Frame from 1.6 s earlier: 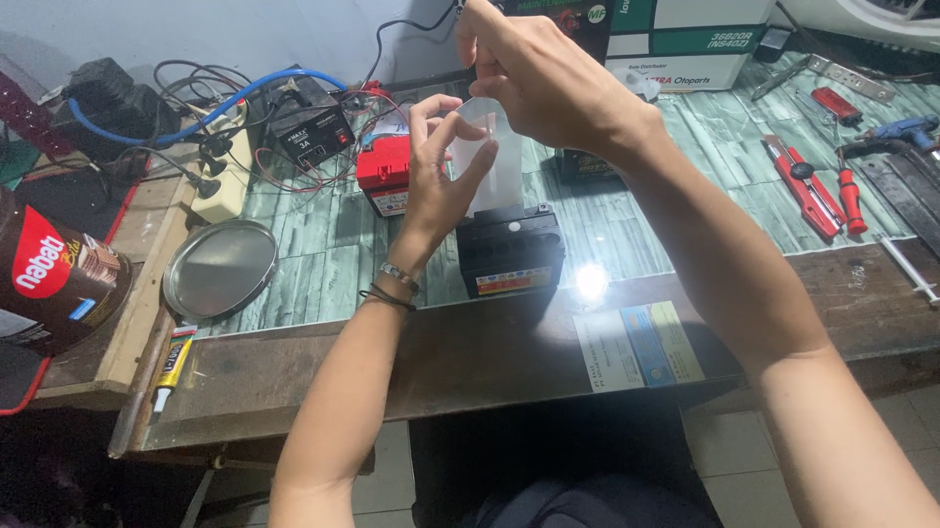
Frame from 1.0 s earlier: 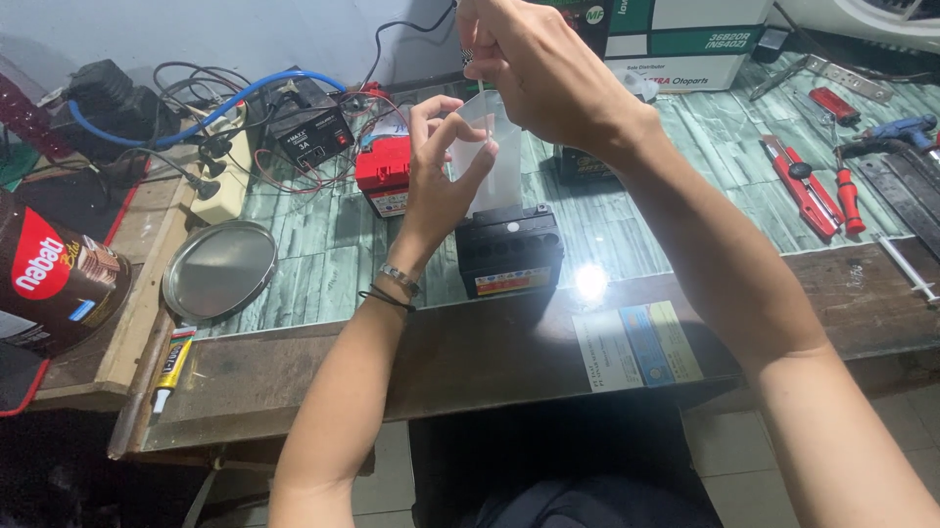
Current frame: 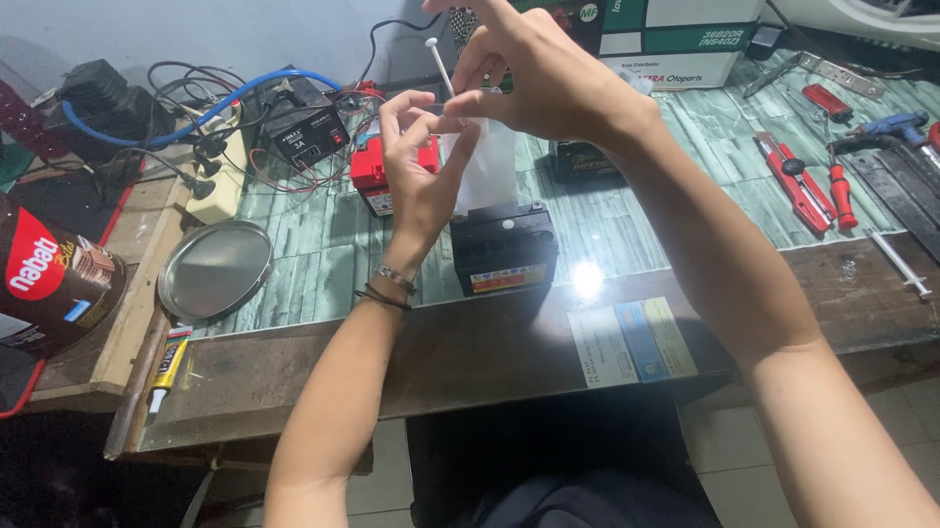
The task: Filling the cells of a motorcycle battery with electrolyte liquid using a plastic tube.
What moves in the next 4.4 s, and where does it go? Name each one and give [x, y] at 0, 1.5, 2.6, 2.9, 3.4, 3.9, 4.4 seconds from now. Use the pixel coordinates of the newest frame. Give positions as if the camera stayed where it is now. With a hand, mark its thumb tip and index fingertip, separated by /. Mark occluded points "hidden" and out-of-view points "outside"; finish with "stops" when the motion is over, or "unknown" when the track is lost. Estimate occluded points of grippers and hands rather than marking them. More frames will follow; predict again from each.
thin plastic syringe with white plunger: [455, 106] [469, 96] [523, 39] [508, 144] [498, 158] [496, 165] [476, 202]
left hand: [476, 127]/[469, 133] [447, 123]/[454, 114] [437, 121]/[452, 115] stops
right hand: [449, 113]/[434, 2] [460, 105]/[463, 16] [503, 73]/[540, 48] [494, 161]/[557, 28] [478, 179]/[525, 61] [478, 186]/[519, 67] [470, 221]/[490, 129]

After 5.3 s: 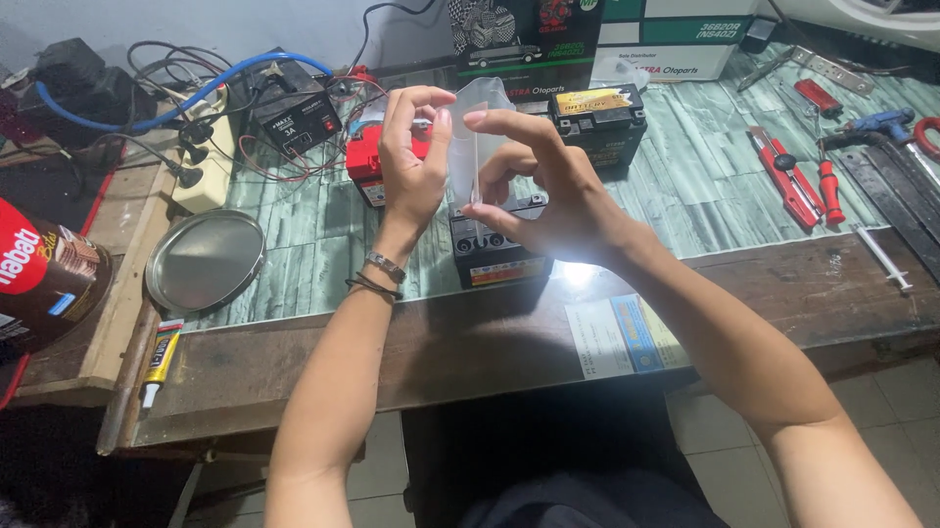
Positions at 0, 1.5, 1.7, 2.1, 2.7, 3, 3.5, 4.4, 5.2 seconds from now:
thin plastic syringe with white plunger: [476, 198] [475, 200] [477, 201] [479, 199] [481, 201] [481, 204] [483, 206] [500, 49] hidden
left hand: [440, 114]/[453, 105] [439, 115]/[451, 106] [439, 115]/[451, 108] [441, 117]/[452, 110] [442, 116]/[454, 111] [443, 116]/[455, 111] [443, 116]/[455, 111] [439, 110]/[446, 101] [467, 122]/[458, 109]
right hand: [466, 217]/[477, 125] [468, 218]/[483, 126] [467, 220]/[485, 129] [465, 219]/[487, 138] [466, 220]/[479, 159] [467, 220]/[482, 176] [468, 215]/[491, 199] [480, 39]/[509, 44] [446, 110]/[464, 103]

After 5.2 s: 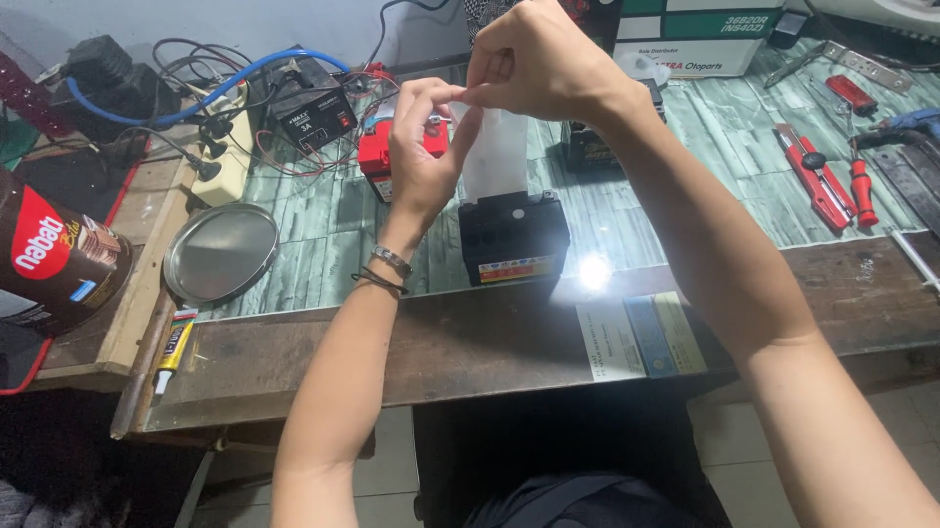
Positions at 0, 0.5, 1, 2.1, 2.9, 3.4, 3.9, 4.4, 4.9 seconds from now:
thin plastic syringe with white plunger: hidden hidden [470, 97] [485, 110] [486, 110] [494, 99] [481, 97] [480, 94] [509, 67]
left hand: [479, 111]/[471, 98] [495, 116]/[481, 111] [493, 122]/[476, 127] [496, 121]/[485, 124] [494, 122]/[481, 125] [496, 119]/[487, 112] [490, 112]/[486, 120] [494, 113]/[487, 108] [483, 108]/[482, 94]
right hand: [459, 100]/[477, 93] [469, 108]/[492, 95] [470, 105]/[480, 88] [477, 64]/[516, 74] [473, 40]/[491, 38] [483, 13]/[499, 13] [460, 60]/[482, 42] [470, 107]/outside [490, 73]/outside

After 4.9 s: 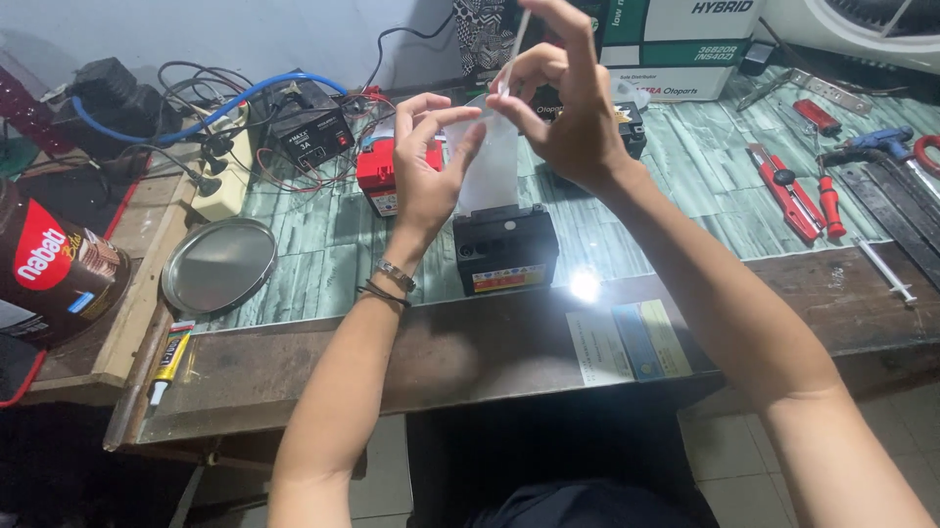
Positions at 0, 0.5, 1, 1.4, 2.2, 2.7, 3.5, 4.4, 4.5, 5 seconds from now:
thin plastic syringe with white plunger: [502, 91] [580, 92] [524, 155] [503, 169] [466, 201] stops
left hand: [479, 128]/[477, 115] [458, 119]/[459, 109] [459, 118]/[466, 111] [460, 118]/[465, 112] [463, 119]/[467, 106] stops
right hand: [485, 96]/[532, 7] [551, 99]/outside [501, 173]/[572, 60] [481, 191]/[537, 86] [457, 213]/[463, 122] [458, 214]/[462, 132] [460, 215]/[471, 130] [463, 217]/[460, 160] [462, 216]/[457, 168] [463, 215]/[458, 191]

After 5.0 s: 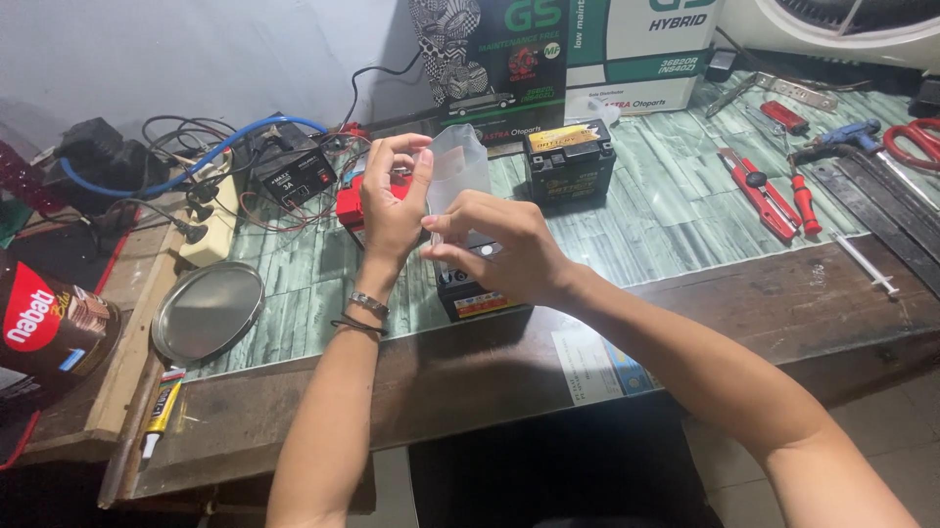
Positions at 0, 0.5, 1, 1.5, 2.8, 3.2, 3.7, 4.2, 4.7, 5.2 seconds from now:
thin plastic syringe with white plunger: [436, 242] [437, 243] [469, 75] [437, 139] [445, 147] [440, 147] [442, 144] [456, 159] [454, 157] [449, 156]
left hand: [426, 150]/[428, 140] [427, 152]/[427, 141] [394, 150]/[409, 134] [445, 162]/[416, 133] [461, 175]/[448, 168] [462, 173]/[451, 173] [463, 175]/[454, 173] [463, 175]/[452, 173] [462, 175]/[452, 174] [459, 174]/[449, 159]
right hand: [429, 252]/[421, 230] [431, 247]/[426, 232] [452, 51]/[481, 59] [425, 125]/[442, 112] [429, 165]/[445, 153] [422, 164]/[441, 145] [457, 129]/[436, 123] [447, 119]/[437, 111] [444, 104]/[437, 97] [437, 96]/[442, 105]

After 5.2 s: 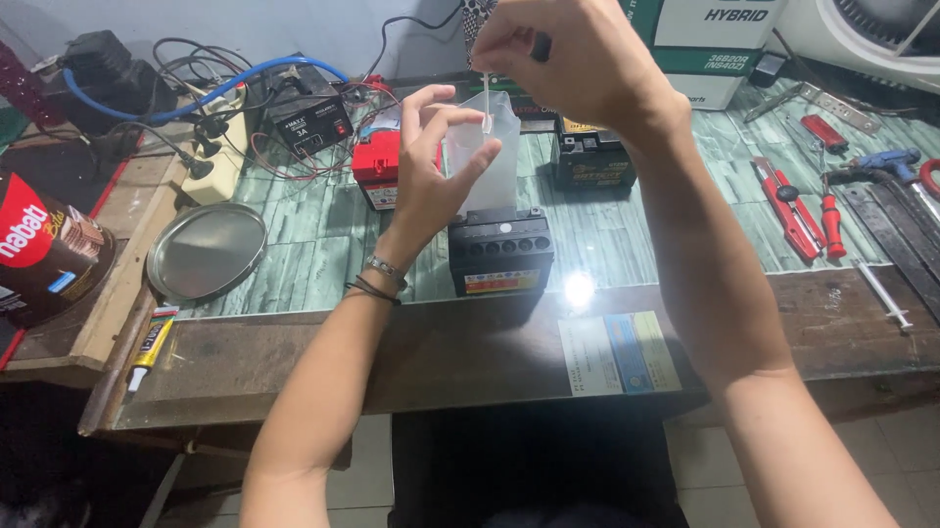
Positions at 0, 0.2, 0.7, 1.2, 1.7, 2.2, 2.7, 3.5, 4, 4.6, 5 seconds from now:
thin plastic syringe with white plunger: [486, 120] [484, 117] [464, 103] [467, 104] [465, 95] [471, 81] [534, 25] [518, 169] [501, 180] [476, 205] [480, 203]
left hand: [494, 142]/[484, 124] [490, 133]/[485, 137] [475, 126]/[474, 124] [480, 126]/[470, 129] [478, 124]/[469, 111] [481, 123]/[472, 97] [452, 115]/[450, 94] [461, 118]/[449, 98] stops
right hand: [485, 52]/[489, 62] [472, 39]/[485, 52] [454, 120]/[446, 16] [455, 127]/[447, 20] [449, 123]/[447, 11] [448, 103]/outside [511, 49]/[555, 37] [494, 181]/[565, 82] [480, 198]/[537, 99] [462, 219]/[481, 127] [474, 211]/[479, 121]

